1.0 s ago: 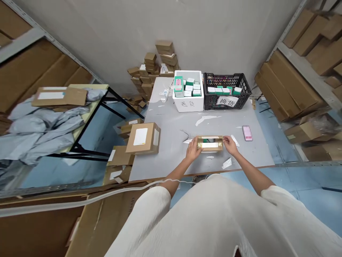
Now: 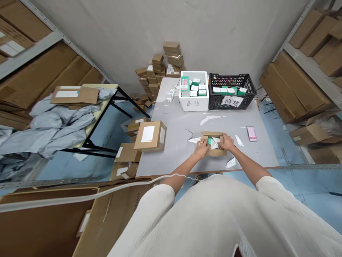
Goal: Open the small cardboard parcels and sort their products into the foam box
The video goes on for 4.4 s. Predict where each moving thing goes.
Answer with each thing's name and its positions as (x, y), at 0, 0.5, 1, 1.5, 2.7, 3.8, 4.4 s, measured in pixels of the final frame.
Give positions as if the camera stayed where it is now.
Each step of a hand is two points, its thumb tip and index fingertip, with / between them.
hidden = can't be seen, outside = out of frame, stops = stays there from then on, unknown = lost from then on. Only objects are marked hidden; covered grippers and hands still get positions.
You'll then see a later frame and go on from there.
green and white product box: (213, 142) (213, 142) (213, 142) (213, 142) (206, 145) (214, 133) (233, 119)
left hand: (206, 153)/(211, 147) (205, 152)/(207, 141) (204, 151)/(204, 135) stops
right hand: (218, 142)/(220, 134) (221, 142)/(222, 133) (230, 142)/(231, 134) (228, 142)/(225, 136) (206, 150)/(202, 142) (213, 133)/(217, 127) (232, 119)/(239, 117)

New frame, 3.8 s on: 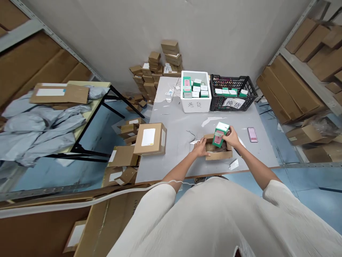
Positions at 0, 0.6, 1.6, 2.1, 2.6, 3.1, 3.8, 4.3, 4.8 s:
small brown cardboard parcel: (218, 148) (217, 146) (218, 145) (215, 139) (198, 126) (193, 123) (192, 117) stops
green and white product box: (220, 135) (237, 121) (237, 132) (237, 132) (237, 132) (237, 132) (236, 131) (233, 132) (223, 138)
left hand: (211, 156)/(207, 138) (212, 156)/(208, 137) (212, 154)/(207, 139) (205, 149)/(204, 136) (188, 133)/(188, 123) (187, 132)/(188, 125) (220, 137)/(223, 131) (231, 141)/(232, 135) (227, 139)/(225, 134)
right hand: (221, 136)/(224, 129) (238, 122)/(244, 119) unknown

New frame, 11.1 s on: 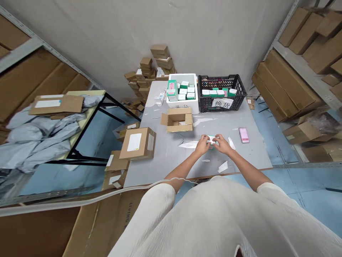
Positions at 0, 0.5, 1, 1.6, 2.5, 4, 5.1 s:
green and white product box: (212, 141) (211, 142) (211, 142) (211, 143) (212, 143) (208, 145) (194, 149)
left hand: (210, 143)/(210, 140) (210, 144)/(211, 142) (210, 146)/(211, 144) (210, 147)/(211, 145) (210, 147)/(211, 146) (206, 148)/(209, 137) (203, 151)/(202, 141)
right hand: (214, 143)/(213, 141) (213, 145)/(212, 143) (213, 146)/(212, 144) (214, 147)/(212, 145) (214, 147)/(212, 145) (215, 147)/(212, 141) (211, 152)/(209, 147)

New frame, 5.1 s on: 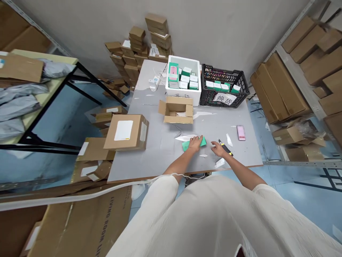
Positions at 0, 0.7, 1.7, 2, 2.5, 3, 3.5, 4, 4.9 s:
green and white product box: (194, 143) (210, 141) (212, 142) (213, 142) (213, 143) (213, 145) (211, 146) (210, 146) (212, 148)
left hand: (204, 146)/(203, 136) (210, 146)/(208, 134) (211, 146)/(211, 132) (211, 146)/(213, 136) (211, 146)/(215, 137) (210, 147)/(211, 142) (208, 147)/(206, 146) (209, 147)/(208, 141) (209, 147)/(212, 134)
right hand: (212, 148)/(210, 143) (214, 145)/(213, 135) (213, 137)/(212, 134) (213, 141)/(211, 135) (215, 141)/(212, 136) (217, 140)/(213, 137) (212, 142)/(210, 141) (210, 141)/(208, 141) (214, 138)/(215, 133)

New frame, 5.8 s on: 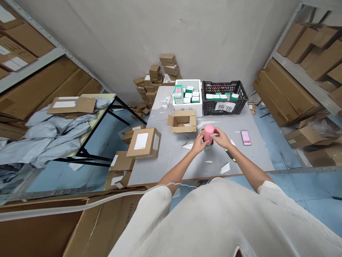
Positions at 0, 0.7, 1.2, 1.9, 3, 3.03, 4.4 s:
left hand: (209, 140)/(208, 133) (209, 138)/(208, 131) (206, 131)/(206, 127) (208, 131)/(207, 127) (210, 133)/(208, 128) (209, 133)/(208, 128) (213, 139)/(208, 131)

